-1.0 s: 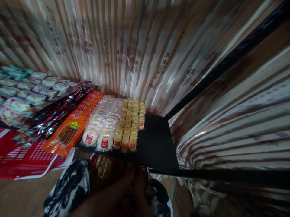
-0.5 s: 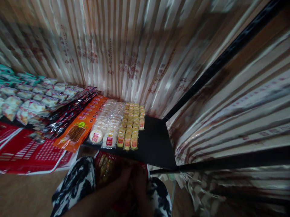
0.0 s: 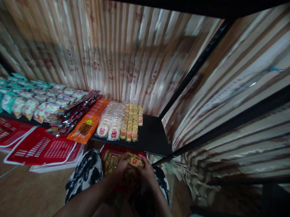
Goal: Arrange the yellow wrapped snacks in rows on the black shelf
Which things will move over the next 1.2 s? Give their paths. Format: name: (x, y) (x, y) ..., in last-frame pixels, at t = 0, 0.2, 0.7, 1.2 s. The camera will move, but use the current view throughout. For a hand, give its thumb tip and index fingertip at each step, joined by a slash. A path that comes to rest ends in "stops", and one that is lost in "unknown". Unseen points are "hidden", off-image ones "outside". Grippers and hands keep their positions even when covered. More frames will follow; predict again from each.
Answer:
yellow wrapped snack with red label: (136, 162) (136, 160) (143, 153) (146, 133)
left hand: (131, 159)/(131, 157) (132, 161)/(130, 159) (140, 159)/(137, 156) (145, 142)/(146, 139)
right hand: (140, 167)/(138, 156) (141, 161)/(143, 151) (145, 156)/(146, 152) (148, 135)/(149, 132)

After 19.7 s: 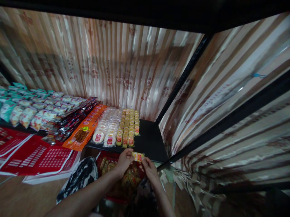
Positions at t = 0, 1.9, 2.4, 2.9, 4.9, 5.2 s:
yellow wrapped snack with red label: (138, 157) (139, 133) stops
left hand: (134, 158)/(134, 151) (143, 141)/(146, 133) (148, 139)/(148, 132) (143, 155)/(141, 147) (125, 164)/(128, 166) (127, 166)/(130, 168)
right hand: (142, 158)/(140, 158) (140, 138)/(140, 134) (139, 138)/(140, 133) (142, 146)/(142, 140) (127, 168)/(123, 169) (129, 168)/(127, 165)

